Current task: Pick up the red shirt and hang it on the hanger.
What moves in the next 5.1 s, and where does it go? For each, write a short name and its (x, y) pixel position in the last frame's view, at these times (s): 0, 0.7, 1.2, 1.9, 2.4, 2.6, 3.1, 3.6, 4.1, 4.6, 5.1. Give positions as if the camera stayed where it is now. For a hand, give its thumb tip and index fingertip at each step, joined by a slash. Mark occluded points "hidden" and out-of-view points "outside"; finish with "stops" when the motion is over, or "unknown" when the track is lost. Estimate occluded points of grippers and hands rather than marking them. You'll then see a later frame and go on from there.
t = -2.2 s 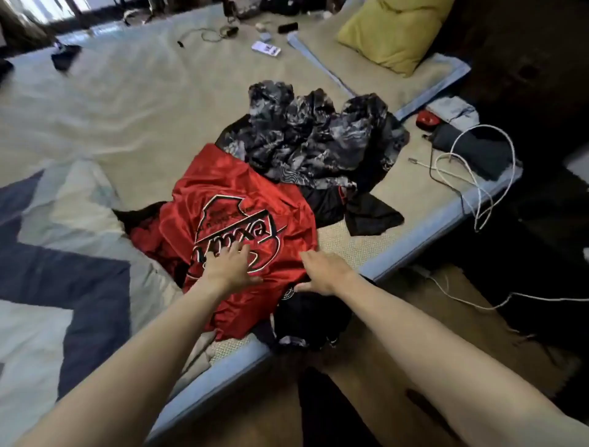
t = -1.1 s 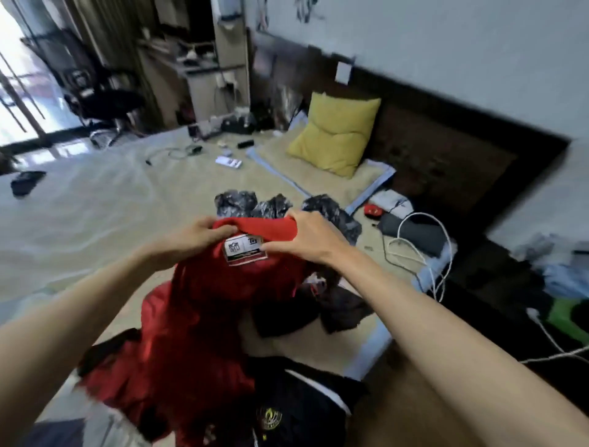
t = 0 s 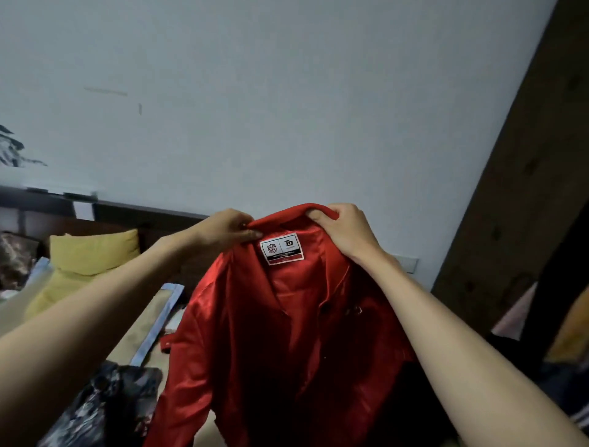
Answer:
red satin shirt: (285, 332) (370, 273) (440, 251) outside outside (586, 194) (548, 195) (519, 228) (515, 238) (514, 237) (518, 243)
left hand: (266, 236)/(256, 240) (358, 231)/(349, 241) (466, 217)/(456, 227) outside outside outside outside/(587, 199) outside outside outside outside/(582, 201)
right hand: (308, 210)/(331, 228) (406, 214)/(416, 230) (504, 244)/(525, 268) outside outside outside outside outside outside outside outside

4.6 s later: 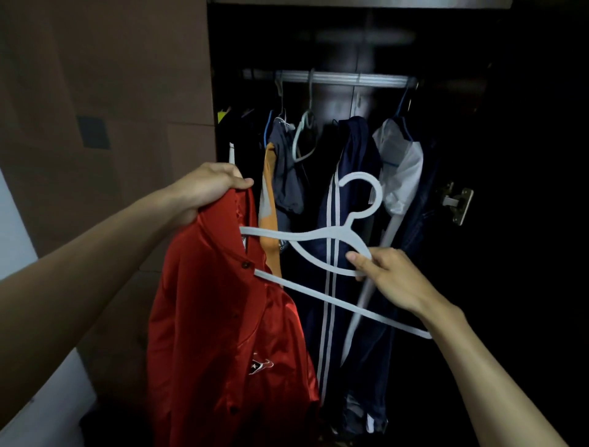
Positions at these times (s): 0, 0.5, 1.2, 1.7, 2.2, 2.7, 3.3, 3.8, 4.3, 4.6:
red satin shirt: (230, 332) (229, 330) (240, 356) (233, 349) (212, 348) (212, 331) (193, 306) (214, 301) (253, 310) (255, 305)
white plastic hanger: (327, 258) (322, 255) (281, 265) (265, 253) (265, 249) (271, 225) (261, 178) (224, 218) (262, 229) (256, 201)
left hand: (254, 182)/(243, 189) (223, 172)/(213, 181) (246, 187)/(239, 191) (263, 191)/(264, 207) (245, 219)/(243, 225) (237, 202)/(219, 208) (219, 157)/(210, 167) (168, 208)/(162, 216) (247, 223)/(223, 235) (224, 198)/(203, 216)
right hand: (349, 251)/(360, 280) (344, 239)/(354, 266) (298, 253)/(321, 272) (277, 245)/(278, 260) (283, 242)/(278, 256) (312, 239)/(335, 231) (259, 303)/(251, 310) (305, 199)/(303, 208) (257, 188)/(277, 216) (310, 212)/(309, 223)

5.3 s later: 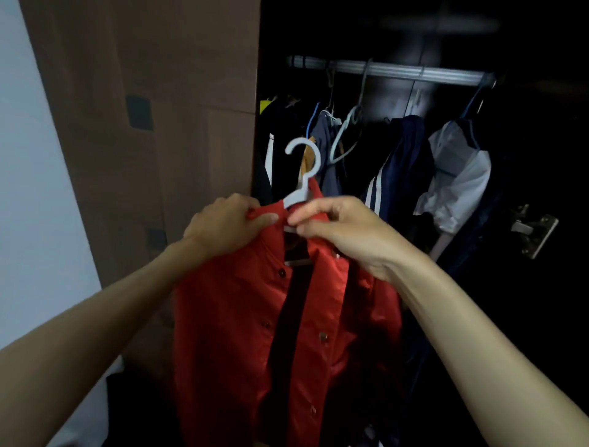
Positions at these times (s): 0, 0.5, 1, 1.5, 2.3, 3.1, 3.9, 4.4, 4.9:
red satin shirt: (285, 327) (271, 324) (267, 322) (260, 325) (259, 329) (269, 322) (290, 339) (283, 335) (279, 336)
white plastic hanger: (296, 217) (294, 206) (296, 206) (286, 207) (287, 210) (316, 207) (292, 226) (301, 222) (281, 226)
left hand: (281, 216)/(260, 228) (268, 200)/(246, 217) (274, 205)/(254, 213) (264, 206)/(242, 218) (264, 210)/(238, 225) (232, 183)/(216, 205) (270, 200)/(265, 205) (290, 282)/(280, 259) (284, 278)/(275, 273)
right hand: (299, 232)/(288, 223) (297, 301)/(281, 283) (270, 274)/(270, 270) (253, 276)/(254, 272) (258, 272)/(279, 264) (346, 154)/(341, 178) (299, 159)/(299, 185) (322, 160)/(317, 185) (302, 156)/(304, 187)

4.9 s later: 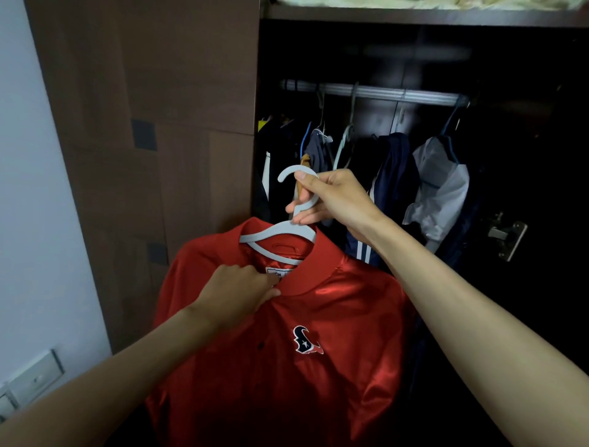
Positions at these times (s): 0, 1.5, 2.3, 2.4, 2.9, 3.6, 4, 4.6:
red satin shirt: (281, 341) (293, 326) (329, 295) (338, 300) (399, 303) (344, 263) (341, 254) (343, 232)
white plastic hanger: (281, 238) (317, 236) (397, 207) (409, 213) (484, 148) (388, 166) (375, 147) (383, 113)
left hand: (284, 287)/(275, 283) (278, 229)/(265, 216) (356, 192)/(346, 202) (373, 189)/(364, 200) (401, 172)/(398, 164) (354, 168)/(339, 176) (342, 155)/(321, 168) (335, 156)/(317, 166)
right hand: (298, 173)/(301, 201) (323, 172)/(321, 198) (452, 298)/(397, 292) unknown

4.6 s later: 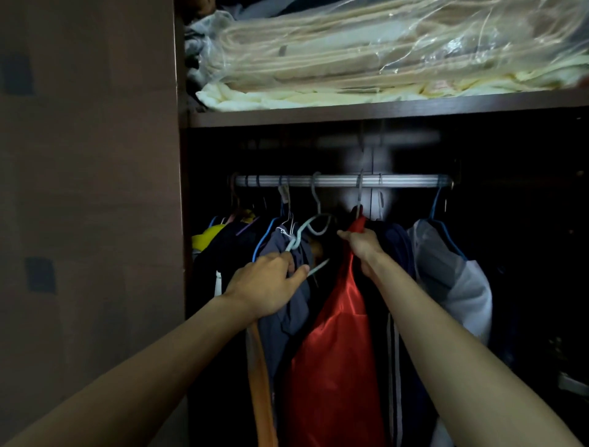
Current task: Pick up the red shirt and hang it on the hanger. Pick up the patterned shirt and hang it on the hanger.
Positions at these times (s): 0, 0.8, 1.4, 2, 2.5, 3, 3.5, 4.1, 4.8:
white plastic hanger: (359, 207) (377, 210) stops
left hand: (308, 267)/(288, 280) outside unknown
right hand: (337, 237)/(339, 236) outside unknown

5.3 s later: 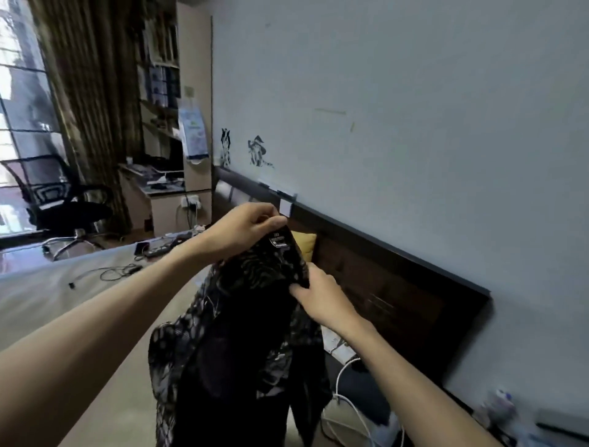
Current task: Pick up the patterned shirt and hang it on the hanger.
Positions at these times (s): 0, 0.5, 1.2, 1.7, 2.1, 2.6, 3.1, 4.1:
black and gray patterned shirt: (244, 346) (408, 309) outside outside hidden hidden hidden hidden
left hand: (286, 218)/(276, 232) (412, 226)/(397, 240) outside outside unknown
right hand: (286, 284)/(294, 279) (486, 245)/(471, 241) outside unknown

